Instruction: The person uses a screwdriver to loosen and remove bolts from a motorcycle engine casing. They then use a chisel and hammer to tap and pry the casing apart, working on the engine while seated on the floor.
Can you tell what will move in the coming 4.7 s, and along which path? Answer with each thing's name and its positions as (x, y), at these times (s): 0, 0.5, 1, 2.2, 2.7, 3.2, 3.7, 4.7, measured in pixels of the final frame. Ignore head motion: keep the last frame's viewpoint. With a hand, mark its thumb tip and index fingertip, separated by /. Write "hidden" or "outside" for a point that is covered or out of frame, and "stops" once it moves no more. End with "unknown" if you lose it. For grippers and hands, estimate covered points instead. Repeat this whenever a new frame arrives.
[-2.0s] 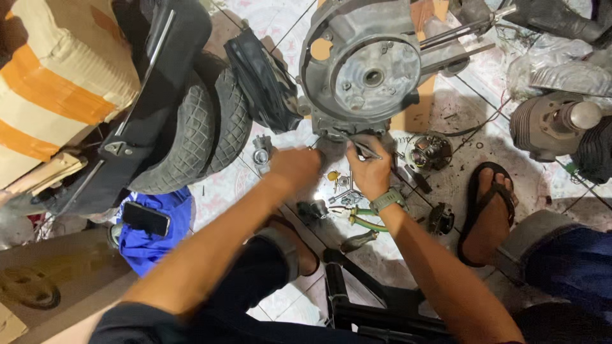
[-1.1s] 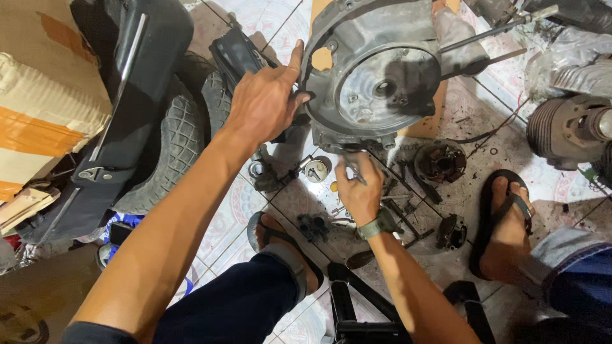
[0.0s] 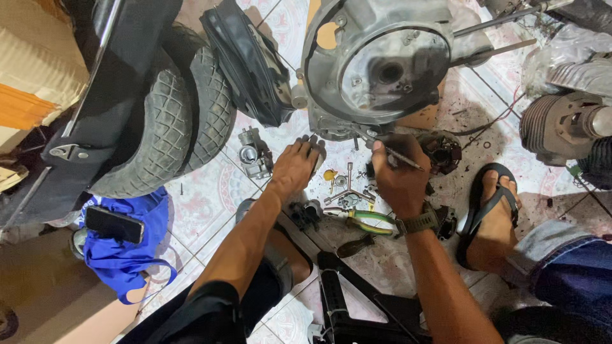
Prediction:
thin steel chisel rod: (394, 153) (425, 153) (425, 154) (535, 145) (537, 150) (522, 144) (523, 158) (344, 151)
round metal cap: (315, 158) (312, 186) stops
left hand: (310, 167)/(316, 153) (308, 198)/(311, 182) (306, 181)/(300, 163) (354, 169)/(337, 170) (373, 199)/(362, 190) (349, 203)/(345, 190) (321, 165)/(307, 160) (319, 27)/(317, 44)
right hand: (375, 143)/(383, 141) (418, 143)/(421, 141) (418, 143)/(426, 140) (536, 139)/(541, 142) (536, 144)/(542, 144) (526, 137)/(534, 134) (507, 126)/(539, 134) (341, 152)/(340, 142)

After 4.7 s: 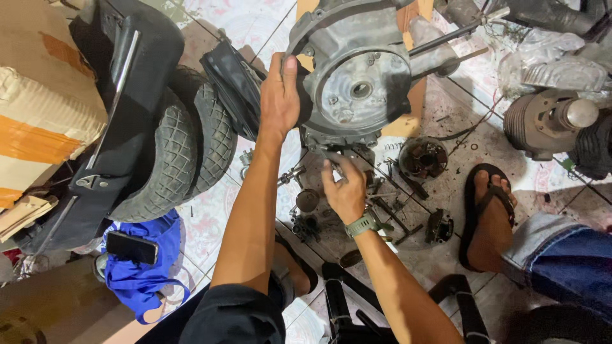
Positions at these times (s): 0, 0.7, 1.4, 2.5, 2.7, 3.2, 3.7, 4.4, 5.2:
thin steel chisel rod: (329, 162) (342, 166) (355, 163) (363, 161) (363, 161) (325, 162) stops
right hand: (326, 163)/(325, 155) (337, 160)/(337, 154) (352, 160)/(352, 154) (362, 160)/(362, 154) (363, 161)/(363, 154) (323, 165)/(324, 156) (323, 165)/(324, 156) (325, 164)/(326, 155) (317, 162)/(319, 153)

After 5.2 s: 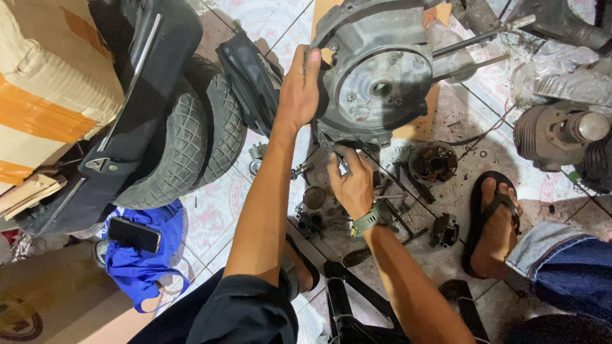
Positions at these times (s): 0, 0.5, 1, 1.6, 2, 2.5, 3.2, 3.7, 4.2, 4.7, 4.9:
thin steel chisel rod: (338, 159) (341, 151) (346, 146) (341, 150) (340, 147) (342, 147) (345, 146) (346, 145) (344, 143) stops
right hand: (332, 157)/(334, 149) (336, 150)/(335, 146) (340, 144)/(340, 143) (336, 149)/(335, 144) (336, 146)/(333, 142) (337, 147)/(336, 142) (341, 143)/(339, 140) (340, 144)/(338, 144) (338, 141)/(338, 140) (338, 141)/(339, 140) (337, 137)/(338, 135)

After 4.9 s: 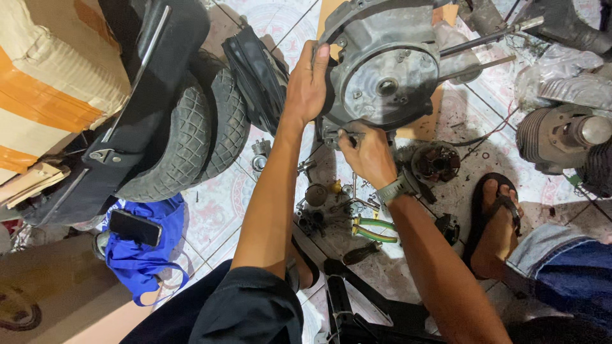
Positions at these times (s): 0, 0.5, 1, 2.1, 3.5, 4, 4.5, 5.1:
thin steel chisel rod: (348, 137) (349, 138) (349, 142) (345, 149) (349, 141) (351, 141) (351, 139) (344, 146)

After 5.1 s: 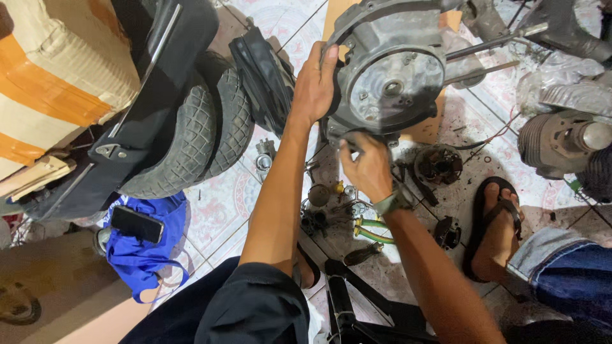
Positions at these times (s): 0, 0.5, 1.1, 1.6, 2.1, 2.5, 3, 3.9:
thin steel chisel rod: (349, 146) (353, 143) (356, 143) (357, 141) (357, 137) (355, 139) (359, 139) (359, 145)
right hand: (343, 142)/(341, 142) (348, 140)/(348, 139) (351, 138)/(350, 139) (350, 135)/(351, 138) (350, 131)/(356, 131) (350, 135)/(349, 136) (353, 135)/(352, 136) (353, 142)/(352, 144)

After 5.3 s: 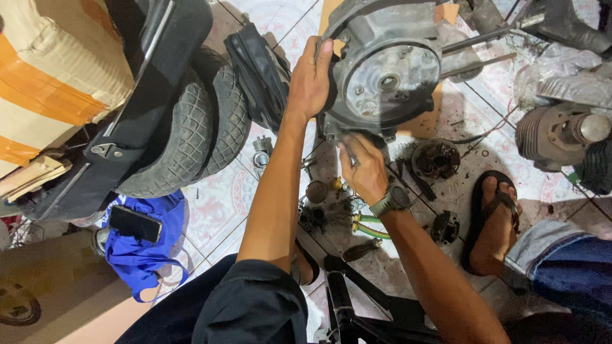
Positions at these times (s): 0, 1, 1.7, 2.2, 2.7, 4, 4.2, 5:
thin steel chisel rod: (346, 151) (347, 143) (370, 163) (354, 164) (350, 169) stops
left hand: (327, 44)/(329, 56) (327, 43)/(329, 56) (326, 44)/(330, 55) (327, 43)/(331, 55) (327, 43)/(329, 55) (328, 44)/(329, 50) (328, 43)/(322, 36) (328, 42)/(329, 58)
right hand: (343, 144)/(340, 140) (342, 139)/(341, 137) (366, 156)/(361, 157) (352, 161)/(352, 155) (348, 165)/(346, 159) (345, 165)/(345, 161) (351, 164)/(350, 159) (347, 167)/(348, 159)

